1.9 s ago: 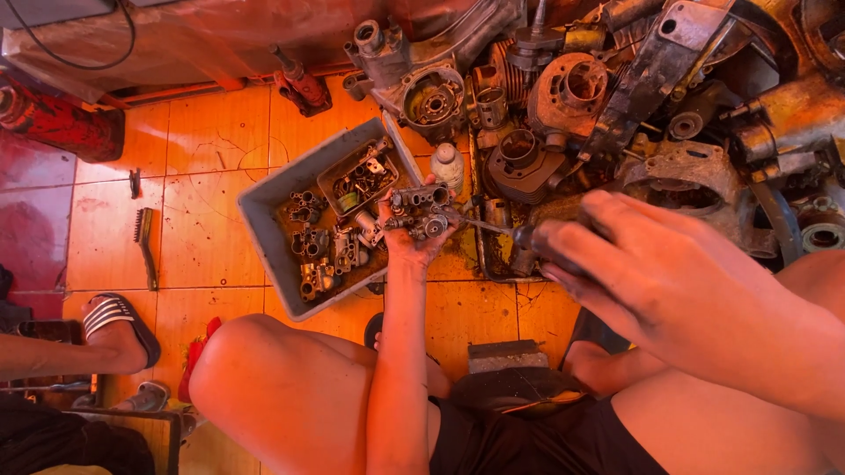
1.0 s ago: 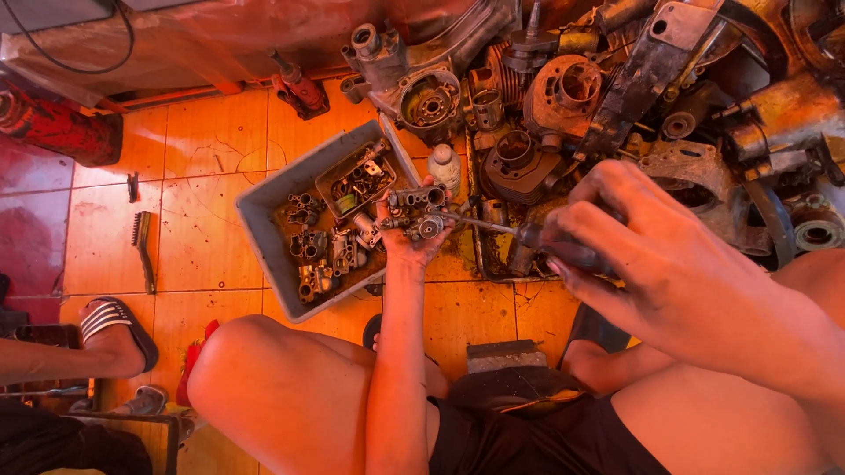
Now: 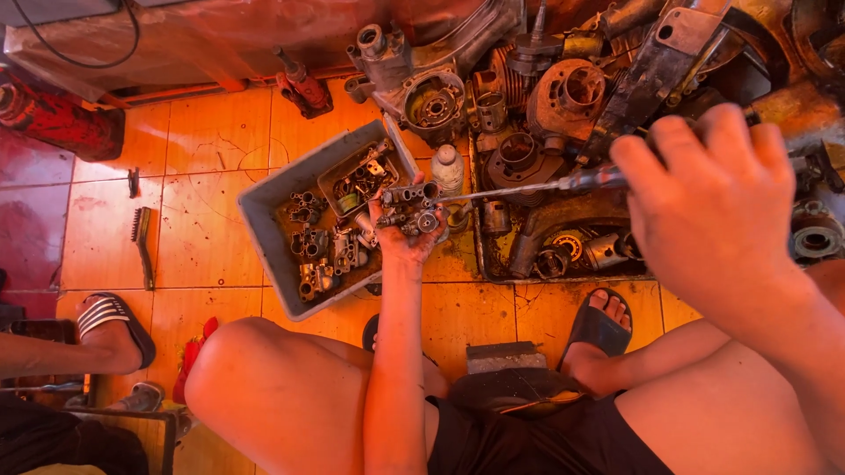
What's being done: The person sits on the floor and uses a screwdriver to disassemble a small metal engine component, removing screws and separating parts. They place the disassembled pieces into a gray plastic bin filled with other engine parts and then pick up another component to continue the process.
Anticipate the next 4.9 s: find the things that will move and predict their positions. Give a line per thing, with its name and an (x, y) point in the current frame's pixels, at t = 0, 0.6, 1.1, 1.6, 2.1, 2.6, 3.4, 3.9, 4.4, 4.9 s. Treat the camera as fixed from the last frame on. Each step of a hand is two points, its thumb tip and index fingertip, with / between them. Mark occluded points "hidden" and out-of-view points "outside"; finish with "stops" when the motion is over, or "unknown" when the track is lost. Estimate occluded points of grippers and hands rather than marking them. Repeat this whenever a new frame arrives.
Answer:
small metal carburetor body: (412, 211) (392, 227) (360, 230) (375, 234) (380, 222) (400, 216) (444, 225) (436, 230) stops
dark-handled screwdriver: (570, 183) (534, 241) (408, 178) (387, 150) (375, 141) stops
left hand: (381, 191)/(421, 175) (355, 202)/(391, 188) (319, 221)/(351, 206) (342, 229)/(369, 218) (335, 213)/(360, 195) (420, 236)/(372, 213) (416, 232)/(414, 212) (393, 223)/(418, 194) (402, 223)/(413, 197) (403, 218)/(433, 205)
right hand: (653, 151)/(645, 144) (563, 261)/(568, 250) (442, 182)/(446, 166) (404, 139)/(402, 128) (376, 188)/(377, 179) (443, 233)/(436, 216) (488, 214)/(486, 224) (495, 211)/(483, 215) (469, 236)/(469, 251) (468, 258)/(463, 241)

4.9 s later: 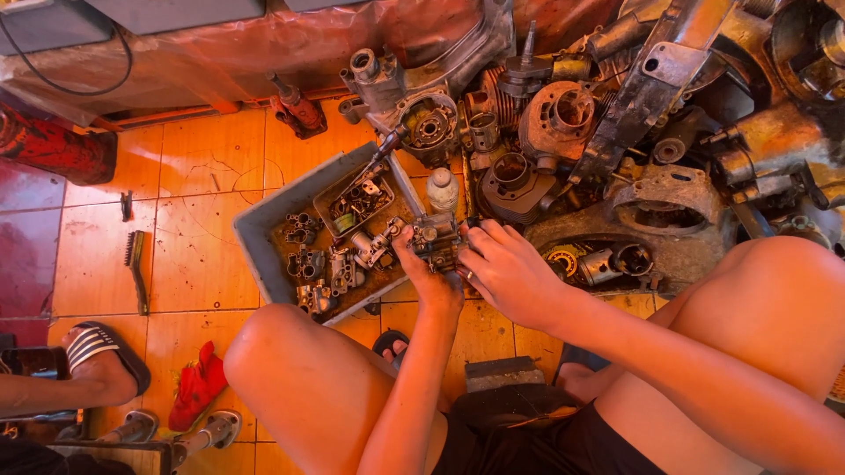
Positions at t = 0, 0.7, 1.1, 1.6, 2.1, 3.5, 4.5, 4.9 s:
left hand: (405, 233)/(433, 220) (409, 220)/(414, 212) (409, 232)/(422, 221) (414, 222)/(422, 212) (413, 231)/(420, 218) (412, 216)/(414, 209) (413, 210)/(424, 220) (423, 214)/(430, 207)
right hand: (469, 270)/(464, 254) (470, 276)/(466, 251) (474, 277)/(471, 256) (482, 282)/(470, 255) (470, 274)/(468, 254) (478, 276)/(461, 251) (461, 266)/(454, 251) (467, 268)/(454, 249)

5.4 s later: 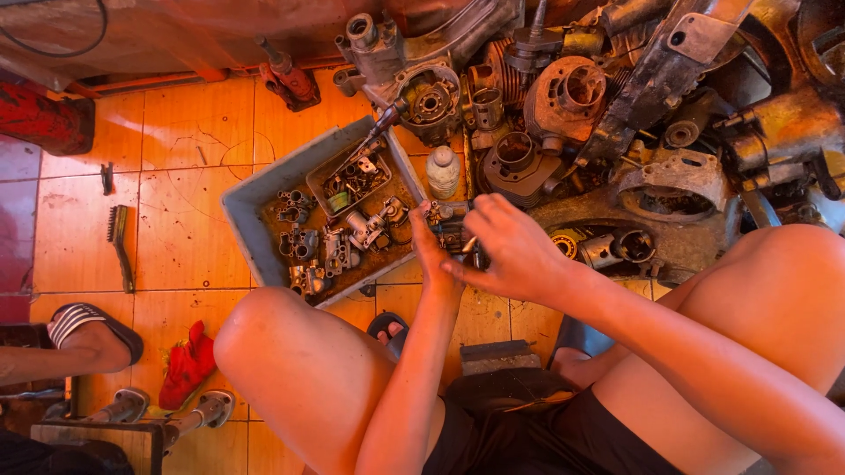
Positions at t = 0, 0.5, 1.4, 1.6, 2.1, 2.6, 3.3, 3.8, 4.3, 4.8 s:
small metal carburetor body: (449, 228) (453, 230) (452, 229) (449, 227) (453, 228) (455, 224) (453, 210) stops
thin brass jet screw: (470, 244) hidden hidden hidden (501, 247) hidden hidden hidden hidden hidden
left hand: (417, 207)/(422, 193) (425, 197)/(431, 197) (425, 197)/(428, 194) (428, 198)/(431, 195) (428, 191)/(427, 190) (440, 195)/(438, 205) (459, 202)/(432, 201) (459, 202)/(435, 201) stops
right hand: (448, 263)/(469, 236) (472, 214)/(468, 239) (461, 253)/(458, 228) (464, 245)/(459, 234) (477, 218)/(475, 242) (475, 204)/(489, 241) (476, 221)/(482, 227) stops

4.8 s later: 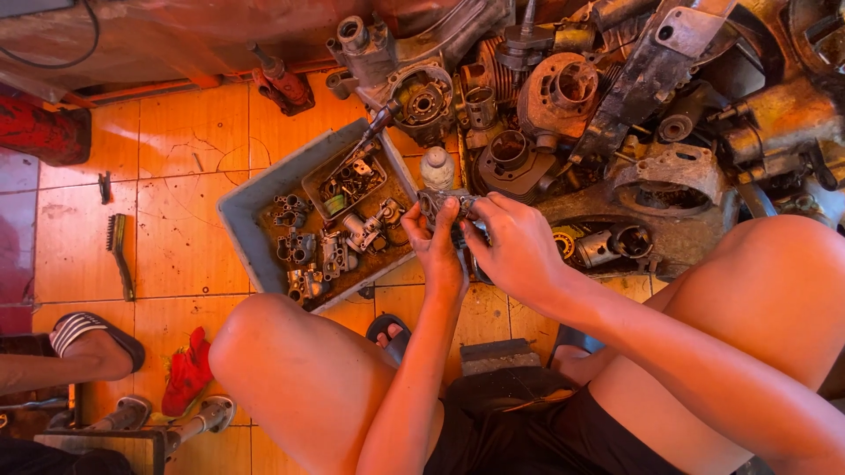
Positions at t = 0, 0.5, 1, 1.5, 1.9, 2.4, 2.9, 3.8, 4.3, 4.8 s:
small metal carburetor body: (446, 211) (448, 221) (445, 221) (444, 223) (448, 219) (448, 220) (453, 219) (459, 215) (464, 216) (472, 223)
left hand: (454, 199)/(429, 197) (424, 193)/(423, 193) (421, 193)/(420, 200) (425, 195)/(421, 208) (439, 195)/(422, 212) (452, 190)/(419, 198) (457, 196)/(432, 201) (473, 193)/(435, 183) (472, 192)/(438, 181) (460, 196)/(460, 191)
right hand: (466, 222)/(474, 227) (484, 201)/(486, 220) (465, 215)/(496, 243) (459, 245)/(457, 220) (480, 240)/(469, 217) (492, 242)/(481, 224) (470, 254)/(475, 228) (469, 266)/(484, 247) (467, 262)/(484, 243) (465, 258)/(481, 231)

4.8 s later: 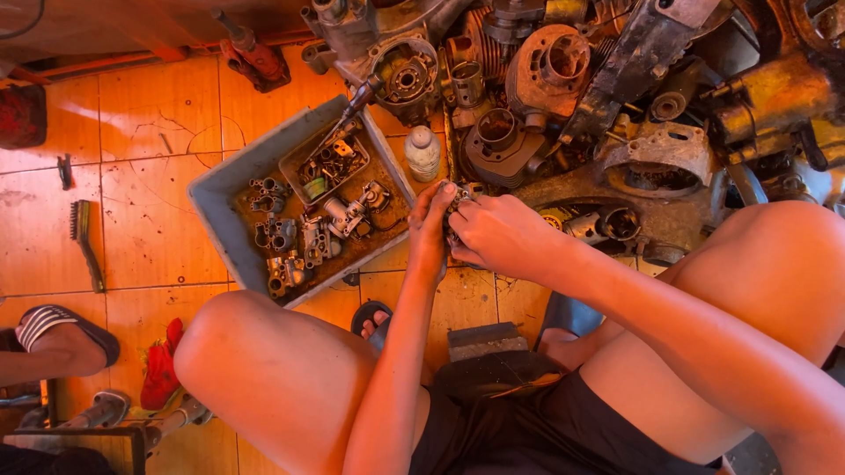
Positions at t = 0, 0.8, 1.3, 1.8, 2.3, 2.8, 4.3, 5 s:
small metal carburetor body: (458, 211) (454, 221) (394, 220) (319, 237) (316, 224) (334, 222) (345, 219) (346, 219)
small metal wrench: hidden hidden hidden hidden hidden (481, 218) (465, 220) (439, 194)
left hand: (445, 184)/(445, 178) (452, 186)/(460, 189) (365, 192)/(379, 191) (286, 236)/(298, 229) (278, 223)/(295, 219) (299, 206)/(314, 204) (311, 201)/(328, 204) (313, 201)/(329, 204)
right hand: (451, 248)/(467, 220) (468, 253)/(476, 227) (479, 210)/(478, 221) (348, 175)/(355, 184) (360, 199)/(377, 209) (479, 221)/(484, 222) (479, 211)/(472, 218) (442, 210)/(432, 213)

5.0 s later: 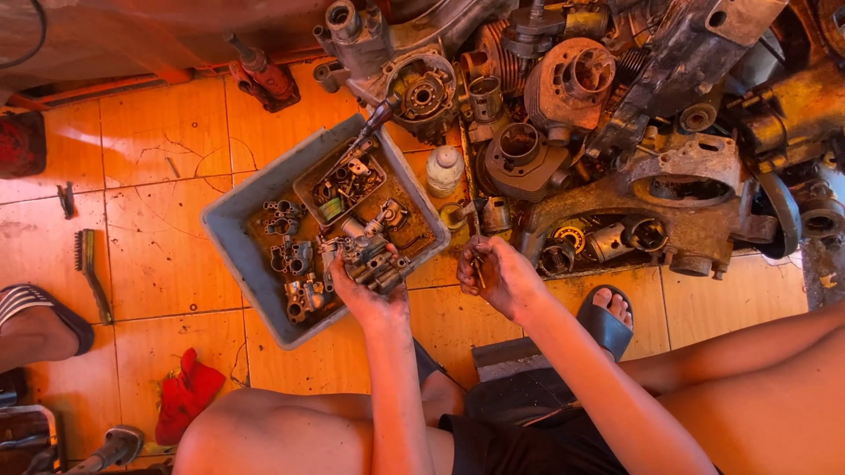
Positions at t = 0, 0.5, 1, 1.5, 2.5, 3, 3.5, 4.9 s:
thin brass jet screw: (478, 273) (461, 268) (462, 274) (463, 270) hidden hidden hidden hidden
small metal wrench: (474, 231) (429, 252) (427, 258) (430, 249) (362, 173) (358, 171) (363, 169) (361, 154)
left hand: (334, 243)/(352, 245) (336, 246)/(352, 247) (333, 248)/(350, 247) (333, 247)/(347, 247) (320, 261)/(336, 257) (321, 262)/(340, 255) (321, 260)/(340, 253) (328, 253)/(343, 248)
right hand: (478, 248)/(467, 252) (464, 247)/(440, 247) (448, 249)/(436, 243) (451, 228)/(440, 242) (368, 165)/(356, 168) (366, 167)/(359, 167) (357, 169)/(359, 172) (371, 159)/(370, 161)

